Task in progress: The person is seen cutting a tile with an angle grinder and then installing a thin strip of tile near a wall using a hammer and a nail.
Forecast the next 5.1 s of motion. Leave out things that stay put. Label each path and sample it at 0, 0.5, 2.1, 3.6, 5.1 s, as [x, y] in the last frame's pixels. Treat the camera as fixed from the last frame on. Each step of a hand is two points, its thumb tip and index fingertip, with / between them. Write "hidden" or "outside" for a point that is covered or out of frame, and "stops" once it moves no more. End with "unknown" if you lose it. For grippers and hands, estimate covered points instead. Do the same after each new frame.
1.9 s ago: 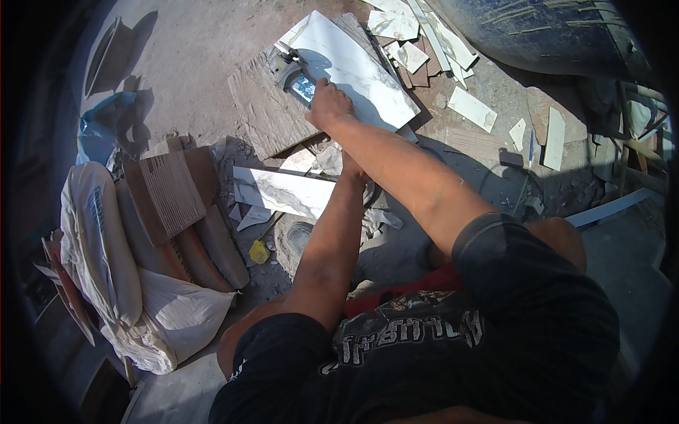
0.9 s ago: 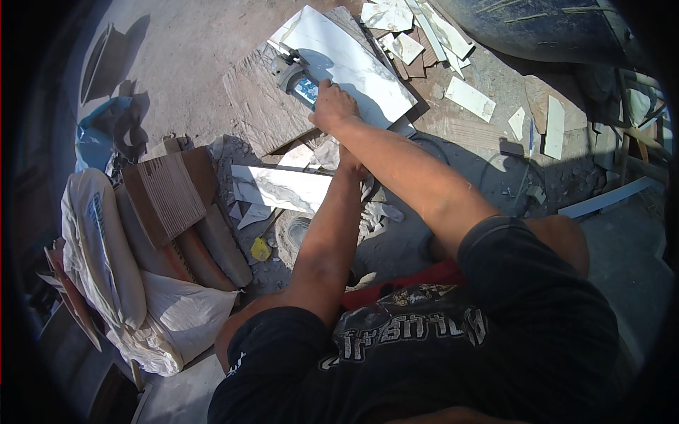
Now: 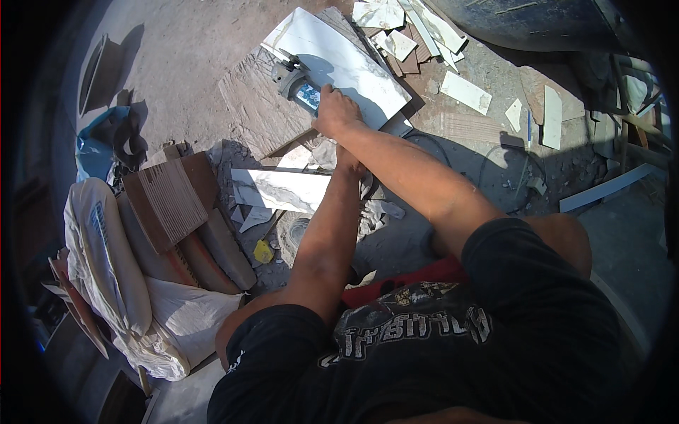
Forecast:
angle grinder with blue label: [301, 90] [307, 94] [321, 104] [328, 110] [333, 117]
left hand: [361, 132]/[361, 124] [359, 131]/[363, 125] [356, 131]/[361, 127] [280, 78]/[291, 56] [277, 80]/[293, 61]
right hand: [318, 121]/[331, 93] [327, 120]/[335, 98] [337, 135]/[349, 108] [345, 142]/[357, 117] [357, 149]/[366, 125]

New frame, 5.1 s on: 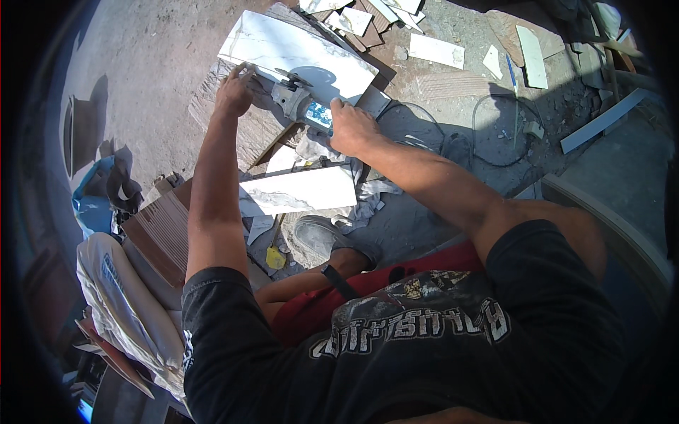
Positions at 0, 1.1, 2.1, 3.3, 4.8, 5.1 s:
angle grinder with blue label: [308, 109] [325, 117] [334, 122] [345, 128] [364, 137] [369, 139]
right hand: [339, 135]/[342, 109] [354, 138]/[355, 116] [358, 147]/[365, 120] [370, 155]/[375, 123] [387, 164]/[393, 136] [391, 168]/[399, 141]

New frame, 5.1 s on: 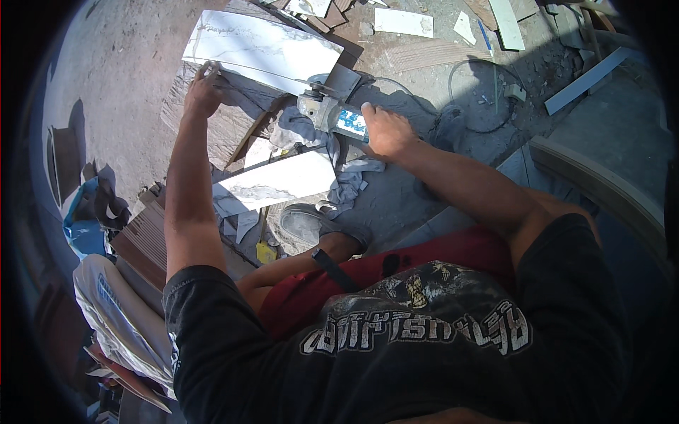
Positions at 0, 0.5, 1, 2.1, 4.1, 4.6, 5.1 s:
angle grinder with blue label: [341, 119] [357, 119] [287, 54] [184, 77] [189, 80] stops
left hand: [216, 90]/[217, 62] [222, 89]/[217, 61] [245, 96]/[244, 96] [308, 98]/[310, 93] unknown
right hand: [367, 145]/[372, 117] [384, 146]/[388, 118] [316, 84]/[320, 47] [210, 86]/[208, 66] stops

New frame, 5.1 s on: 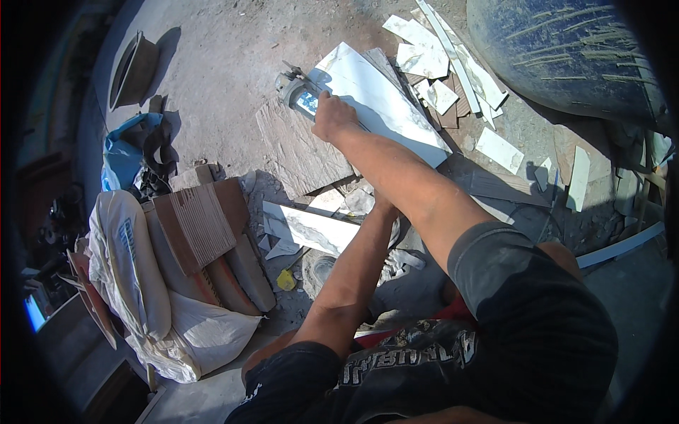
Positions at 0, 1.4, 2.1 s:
right hand: [320, 123]/[328, 101] [327, 129]/[335, 105] [330, 133]/[340, 110]

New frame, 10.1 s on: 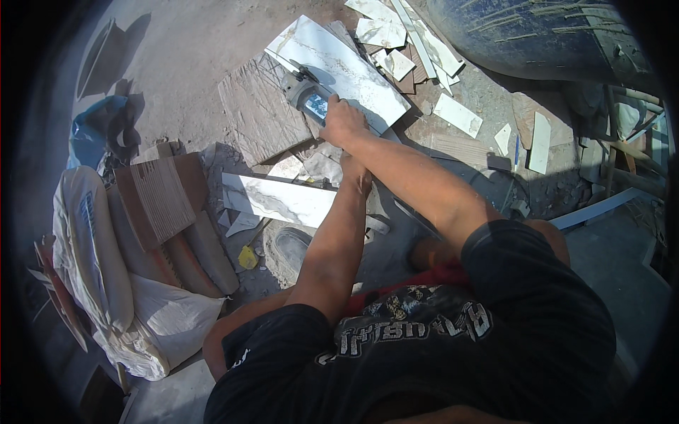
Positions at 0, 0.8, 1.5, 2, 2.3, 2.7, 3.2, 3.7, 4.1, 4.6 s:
angle grinder with blue label: [312, 103] [317, 105] [319, 110] [319, 110] [322, 112] [325, 115] [329, 117] [331, 119] [332, 121] [335, 123]
left hand: [369, 138]/[365, 133] [314, 144]/[309, 136] [296, 144]/[289, 137] [266, 114]/[268, 99] [271, 84]/[285, 65] [271, 84]/[290, 62] [271, 88]/[293, 64] [268, 83]/[291, 64] [273, 85]/[287, 63] [272, 86]/[285, 61]
right hand: [326, 131]/[337, 104] [329, 135]/[341, 107] [335, 137]/[345, 112] [337, 139]/[346, 113] [339, 141]/[349, 114] [343, 142]/[352, 117] [347, 145]/[356, 122] [350, 146]/[359, 124] [354, 149]/[360, 124] [357, 153]/[364, 124]

